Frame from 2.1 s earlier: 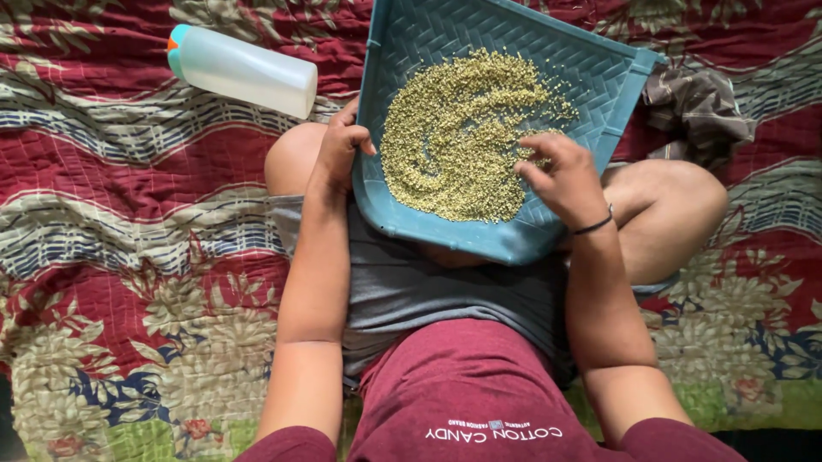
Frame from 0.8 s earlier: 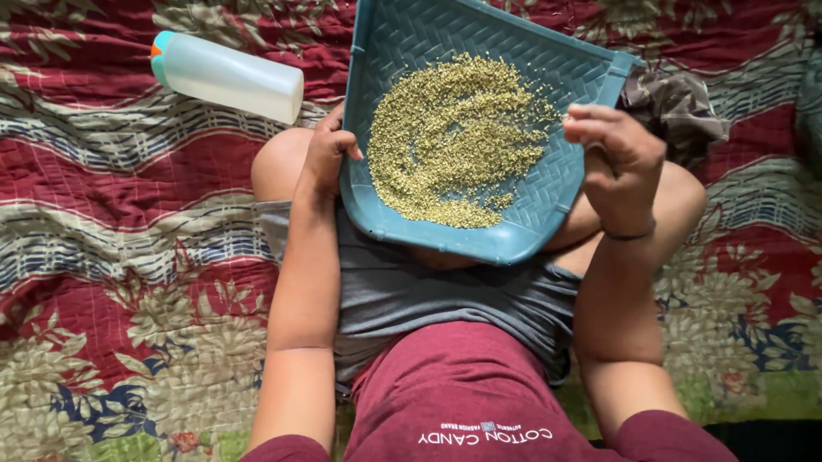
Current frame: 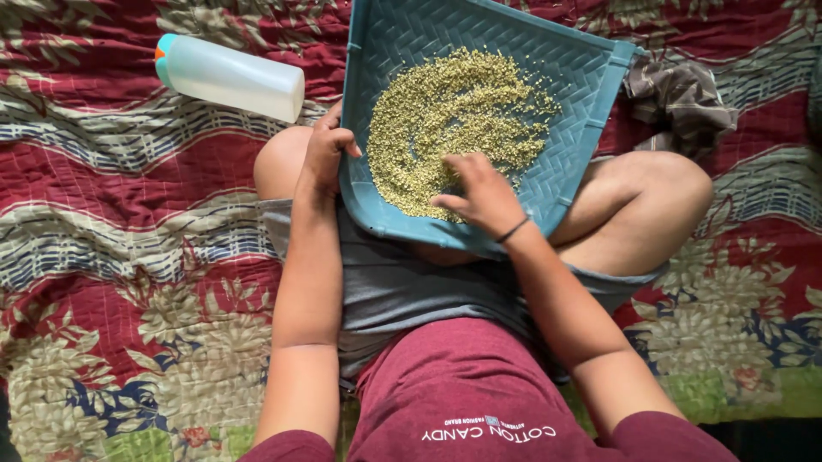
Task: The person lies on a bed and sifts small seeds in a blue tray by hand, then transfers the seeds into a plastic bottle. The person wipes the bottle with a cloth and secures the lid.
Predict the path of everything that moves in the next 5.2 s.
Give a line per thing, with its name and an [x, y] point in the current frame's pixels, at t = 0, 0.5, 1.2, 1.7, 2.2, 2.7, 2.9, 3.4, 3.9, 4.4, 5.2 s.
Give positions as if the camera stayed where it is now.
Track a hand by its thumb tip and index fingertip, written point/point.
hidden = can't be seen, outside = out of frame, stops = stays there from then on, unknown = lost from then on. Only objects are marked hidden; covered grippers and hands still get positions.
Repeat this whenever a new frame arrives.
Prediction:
blue plastic winnowing tray: [475, 121] [460, 125] [450, 133] [457, 136] [461, 126] [466, 123] [467, 123] [464, 129] [456, 133] [454, 140] [479, 90]
pile of small yellow-green seeds: [452, 131] [451, 130] [442, 141] [442, 141] [442, 141] [451, 135] [452, 134] [450, 143] [462, 130] [435, 152] [458, 113]
left hand: [353, 146]/[370, 100] [353, 145]/[369, 101] [350, 148]/[369, 105] [355, 146]/[373, 105] [352, 145]/[370, 102] [354, 145]/[371, 101] [354, 146]/[371, 100] [358, 147]/[376, 101] [358, 144]/[373, 96] [357, 143]/[377, 101] [337, 159]/[344, 101]
right hand: [433, 202]/[445, 158] [469, 220]/[474, 212] [502, 125]/[486, 118] [569, 102]/[545, 101] [527, 157]/[523, 148] [498, 176]/[493, 168] [506, 176]/[495, 163] [419, 148]/[443, 63] [427, 215]/[404, 207] [472, 124]/[439, 120] [590, 101]/[618, 75]

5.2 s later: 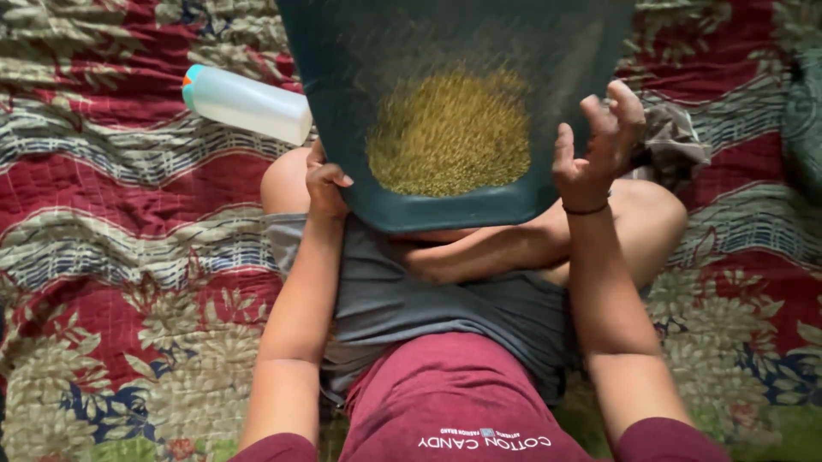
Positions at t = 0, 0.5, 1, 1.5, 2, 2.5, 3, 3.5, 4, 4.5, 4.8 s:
blue plastic winnowing tray: [456, 96] [468, 90] [480, 88] [503, 87] stops
translucent plastic bottle: [252, 105] [252, 105] [252, 105] [256, 106] [295, 74] [437, 99] [448, 94] [439, 97] [465, 147] [400, 112] [380, 97]
teal and orange bottle lid: [191, 89] [191, 89] [191, 89] [198, 87] [234, 39] [457, 63] [500, 76] [520, 101] [567, 143] [654, 83] [621, 46]
pile of small yellow-green seeds: [450, 135] [463, 163] [452, 157] [450, 164] [438, 162] [469, 161] [498, 159] stops
left hand: [340, 177]/[348, 125] [347, 148]/[351, 123] [378, 128]/[375, 108] [269, 96]/[208, 126] [327, 96]/[228, 83] [445, 126]/[403, 64] [444, 126]/[428, 79] [440, 114]/[452, 96] [444, 179]/[460, 113] [390, 148]/[397, 92] [384, 137]/[370, 80]
right hand: [568, 127]/[589, 103] [550, 135]/[564, 110] [546, 127]/[562, 117] [504, 145]/[512, 144] [467, 147]/[489, 144] [429, 176]/[450, 157] [465, 152]/[467, 146] [539, 90]/[524, 93] [493, 161]/[507, 100] [590, 97]/[631, 57] [624, 68]/[680, 39]

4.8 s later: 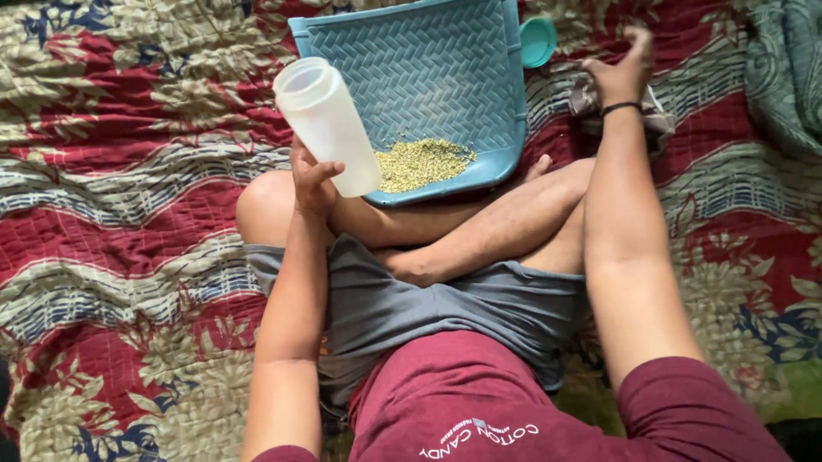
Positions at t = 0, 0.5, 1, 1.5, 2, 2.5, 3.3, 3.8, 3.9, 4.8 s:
translucent plastic bottle: [329, 128] [376, 141] [391, 158] [322, 109] [373, 214] [332, 272] [405, 108] [383, 123] [390, 110] [448, 180]
brown striped cloth: [622, 108] [637, 98] [699, 186] [589, 248] [500, 196] [499, 260] [425, 353] [414, 353] [444, 281] [495, 236]
left hand: [339, 165]/[321, 114] [374, 163]/[336, 122] [398, 173]/[353, 135] [338, 153]/[306, 108] [337, 262]/[332, 204] [294, 277]/[303, 212] [343, 48]/[362, 12] [318, 83]/[318, 37] [347, 86]/[329, 39] [448, 207]/[419, 130]
right hand: [581, 60]/[629, 23] [631, 74]/[635, 71] [768, 173]/[779, 157] [613, 217]/[620, 190] [514, 187]/[530, 176] [412, 294]/[387, 279] [435, 224]/[427, 204] [432, 225]/[418, 197] [429, 204]/[421, 187] [507, 161]/[518, 128]

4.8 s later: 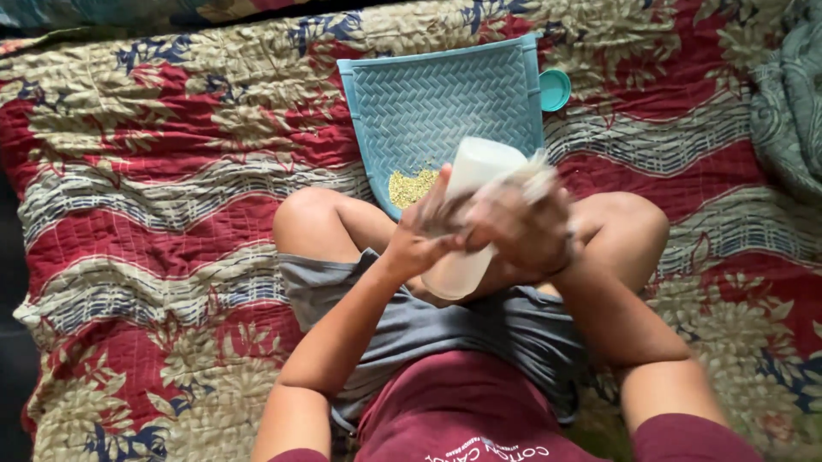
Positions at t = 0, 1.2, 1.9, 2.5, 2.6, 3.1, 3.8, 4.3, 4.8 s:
translucent plastic bottle: [470, 216] [468, 226] [465, 201] [465, 143] [460, 152] [375, 131] [381, 151] [375, 166] [431, 178]
brown striped cloth: [507, 199] [540, 173] [470, 227] [498, 178] [469, 214] [468, 239] [473, 225] [473, 229] hidden
left hand: [469, 239]/[446, 167] [441, 254]/[460, 196] [431, 210]/[443, 185] [408, 158]/[413, 120] [394, 174]/[428, 137] [352, 164]/[390, 124] [372, 197]/[412, 167] [359, 210]/[414, 161] [456, 250]/[456, 181]
right hand: [526, 192]/[536, 164] [518, 223]/[532, 191] [464, 264]/[461, 247] [477, 205]/[491, 180] [447, 240]/[441, 222] [487, 232]/[513, 205] [463, 264]/[444, 243] [477, 255]/[509, 257] [443, 250]/[455, 214]

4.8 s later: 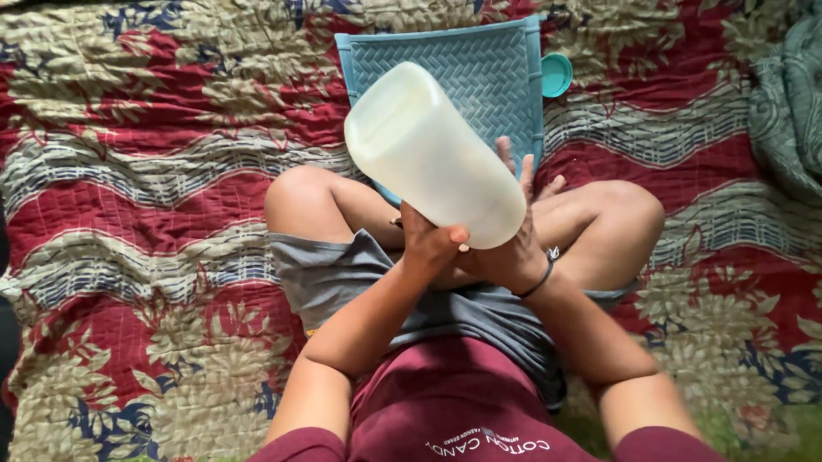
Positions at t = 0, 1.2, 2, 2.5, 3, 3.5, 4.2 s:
translucent plastic bottle: [437, 157] [428, 122] [439, 118] [493, 149] [584, 209] [525, 162] [300, 179]
brown striped cloth: hidden [457, 197] [454, 274] [546, 203] [555, 241] [582, 247] [635, 126]
left hand: [460, 230]/[461, 162] [415, 136]/[442, 82] [435, 138]/[429, 100] [497, 172]/[477, 108] [559, 232]/[578, 184] [538, 215]/[478, 135] [270, 189]/[278, 168]
right hand: [445, 232]/[459, 195] [459, 207]/[459, 190] [453, 237]/[456, 220] [514, 237]/[532, 203] [554, 228]/[554, 190] [576, 222]/[570, 215] [569, 149]/[587, 127]

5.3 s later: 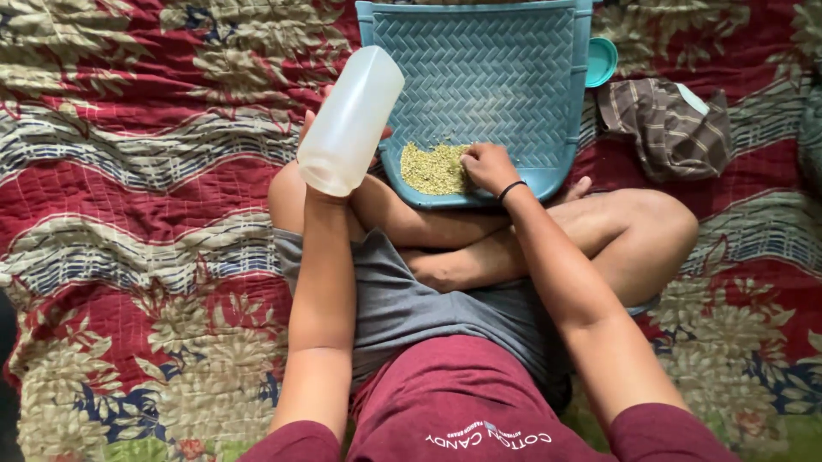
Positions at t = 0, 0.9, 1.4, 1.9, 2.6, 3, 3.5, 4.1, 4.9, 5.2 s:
translucent plastic bottle: [349, 122] [392, 88] [419, 101] [449, 104] [453, 102] [466, 111] [480, 119] [466, 106] [461, 110] [452, 110]
pile of small yellow-green seeds: [434, 168] [442, 164] [455, 158] [447, 168] [452, 171] [479, 173] [479, 173] [479, 173] [463, 171] [454, 175]
left hand: [303, 116]/[355, 89] [428, 110]/[387, 68] [442, 124]/[395, 75] [444, 136]/[412, 84] [450, 135]/[416, 88] [458, 143]/[432, 94] [471, 152]/[450, 101] [466, 141]/[441, 88] [465, 135]/[432, 81] [465, 133]/[420, 81]
right hand: [463, 156]/[466, 157] [449, 128]/[446, 117] [437, 187]/[439, 184] [450, 174]/[473, 154] [469, 127]/[469, 141] [580, 46]/[568, 71] [562, 59]/[550, 84] [518, 118]/[517, 127] [492, 129]/[496, 131] [454, 122]/[458, 112]

